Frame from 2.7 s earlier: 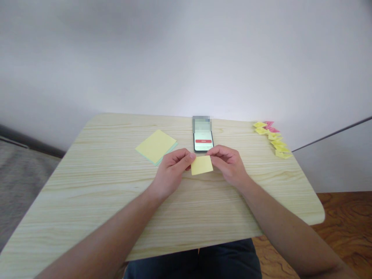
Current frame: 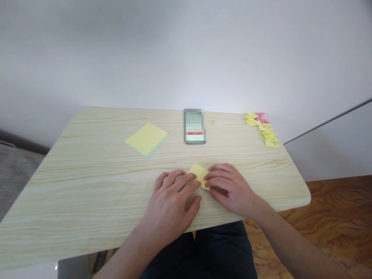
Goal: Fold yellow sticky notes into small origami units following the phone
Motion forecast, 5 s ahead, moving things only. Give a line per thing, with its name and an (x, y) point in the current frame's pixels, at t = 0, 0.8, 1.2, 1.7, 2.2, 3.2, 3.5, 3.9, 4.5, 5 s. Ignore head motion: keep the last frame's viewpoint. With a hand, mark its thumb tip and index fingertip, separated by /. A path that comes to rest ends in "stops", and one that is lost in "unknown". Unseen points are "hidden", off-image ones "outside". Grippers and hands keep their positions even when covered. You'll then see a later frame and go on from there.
folded yellow paper: (199, 175) (198, 174) (197, 173) (197, 173) (197, 173) (198, 173) (198, 174) (195, 175) (197, 171) (197, 164)
left hand: (197, 195)/(202, 185) (193, 193)/(199, 186) (192, 192)/(199, 185) (193, 191)/(199, 186) (195, 192)/(202, 184) (195, 195)/(202, 186) (195, 196)/(203, 185) (196, 197)/(205, 185) (191, 185)/(200, 174) (194, 180)/(199, 175)
right hand: (212, 189)/(206, 189) (208, 179)/(208, 177) (207, 177)/(208, 177) (206, 177)/(208, 178) (207, 176)/(208, 177) (213, 178)/(212, 175) (216, 178)/(212, 175) (214, 175)/(206, 173) (204, 170)/(202, 163) (204, 164)/(202, 163)

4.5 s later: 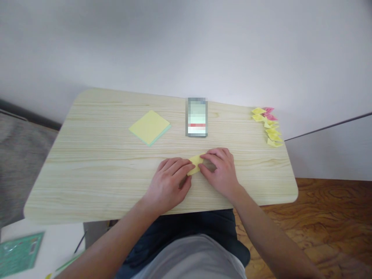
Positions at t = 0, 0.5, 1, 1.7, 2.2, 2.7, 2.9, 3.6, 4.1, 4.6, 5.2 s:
folded yellow paper: (195, 164) (196, 158) (196, 158) (196, 155) (196, 154) (195, 154) (195, 154) (196, 153) (196, 152) (196, 155) (196, 155)
left hand: (189, 177)/(197, 168) (192, 173)/(196, 168) (190, 172)/(198, 165) (193, 161)/(193, 161) (192, 159)/(189, 162) (192, 160)/(188, 161) (193, 159)/(190, 159) (193, 158)/(195, 157) (193, 158)/(195, 157) (188, 159)/(195, 156) (188, 159)/(195, 156)

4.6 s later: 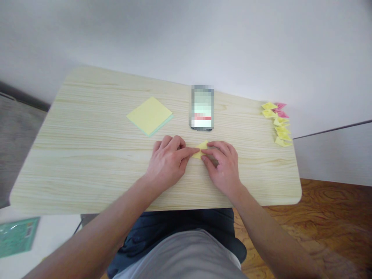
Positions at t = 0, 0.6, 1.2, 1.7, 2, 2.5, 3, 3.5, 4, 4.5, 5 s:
folded yellow paper: (199, 150) (200, 150) (201, 150) (199, 151) (199, 151) (199, 153) (201, 153) (210, 122) (221, 72) (220, 71) (224, 68)
left hand: (191, 154)/(199, 150) (191, 154)/(198, 151) (192, 154)/(198, 151) (189, 154)/(191, 148) (189, 156)/(191, 148) (193, 159)/(197, 149) (194, 155)/(200, 148) (207, 124)/(204, 114) (220, 73)/(214, 65) (220, 69)/(215, 68) (222, 68)/(220, 60)
right hand: (205, 156)/(203, 152) (208, 156)/(203, 151) (207, 154)/(206, 145) (207, 156)/(206, 147) (207, 157)/(207, 147) (206, 158)/(206, 146) (208, 155)/(204, 146) (215, 125)/(217, 115) (231, 70)/(231, 67) (228, 73)/(228, 63) (232, 72)/(232, 60)

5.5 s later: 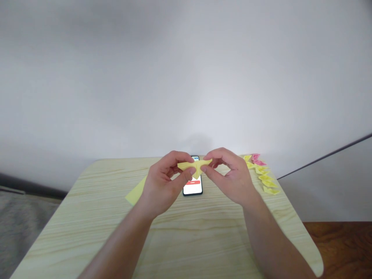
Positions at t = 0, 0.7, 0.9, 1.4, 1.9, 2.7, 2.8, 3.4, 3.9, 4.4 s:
folded yellow paper: (197, 167) (195, 162) (194, 161) (192, 162) (191, 161) (190, 161) (189, 161) (192, 162) (192, 163) (195, 167)
left hand: (195, 170)/(192, 163) (197, 170)/(196, 165) (196, 170)/(196, 163) (196, 170)/(195, 165) (195, 170)/(196, 161) (195, 169)/(195, 160) (194, 169)/(194, 160) (196, 170)/(195, 170) stops
right hand: (206, 168)/(205, 161) (205, 165)/(208, 162) (204, 165)/(207, 158) (206, 167)/(202, 160) (207, 167)/(201, 157) (207, 167)/(200, 158) (206, 168)/(201, 160) (204, 174)/(202, 171) (203, 177)/(201, 171) (206, 177)/(202, 174)

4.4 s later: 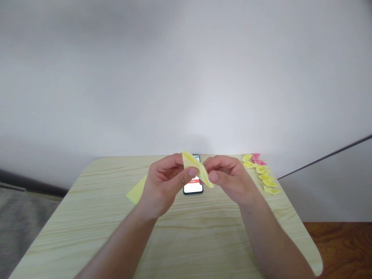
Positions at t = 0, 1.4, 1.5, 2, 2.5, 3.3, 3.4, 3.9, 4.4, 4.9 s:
folded yellow paper: (196, 167) (198, 168) (198, 169) (196, 162) (194, 158) (198, 174) (198, 174) (201, 175) (201, 175) (199, 170)
left hand: (198, 172)/(197, 171) (199, 174)/(200, 174) (199, 174)/(200, 174) (197, 168)/(196, 167) (193, 165)/(193, 162) (195, 174)/(196, 168) (195, 174)/(195, 166) (195, 175)/(194, 170) (194, 175)/(196, 175) (193, 170)/(190, 169)
right hand: (207, 177)/(204, 173) (210, 172)/(204, 176) (209, 173)/(204, 176) (209, 167)/(209, 162) (213, 169)/(203, 165) (209, 172)/(206, 170) (209, 172)/(206, 170) (207, 174)/(206, 171) (207, 173)/(205, 172) (210, 171)/(207, 168)

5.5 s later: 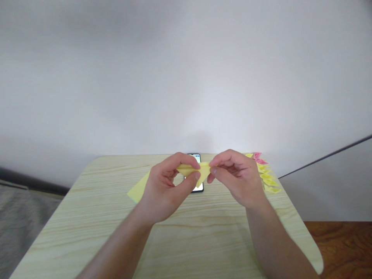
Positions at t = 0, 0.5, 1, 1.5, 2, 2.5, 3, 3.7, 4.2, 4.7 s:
folded yellow paper: (203, 171) (202, 171) (203, 173) (202, 172) (201, 168) (204, 168) (204, 170) (203, 165) (203, 163) (202, 156)
left hand: (198, 174)/(198, 170) (198, 174)/(197, 172) (198, 172)/(196, 171) (199, 174)/(197, 168) (198, 167)/(198, 166) (199, 170)/(198, 171) (200, 170)/(199, 170) (197, 166)/(197, 167) (197, 163)/(195, 162) (197, 168)/(193, 162)
right hand: (212, 170)/(213, 167) (214, 168)/(214, 168) (213, 171)/(217, 169) (208, 169)/(214, 163) (204, 168)/(207, 156) (207, 168)/(208, 168) (208, 169)/(208, 172) (211, 166)/(207, 166) (213, 167)/(208, 161) (213, 167)/(212, 161)

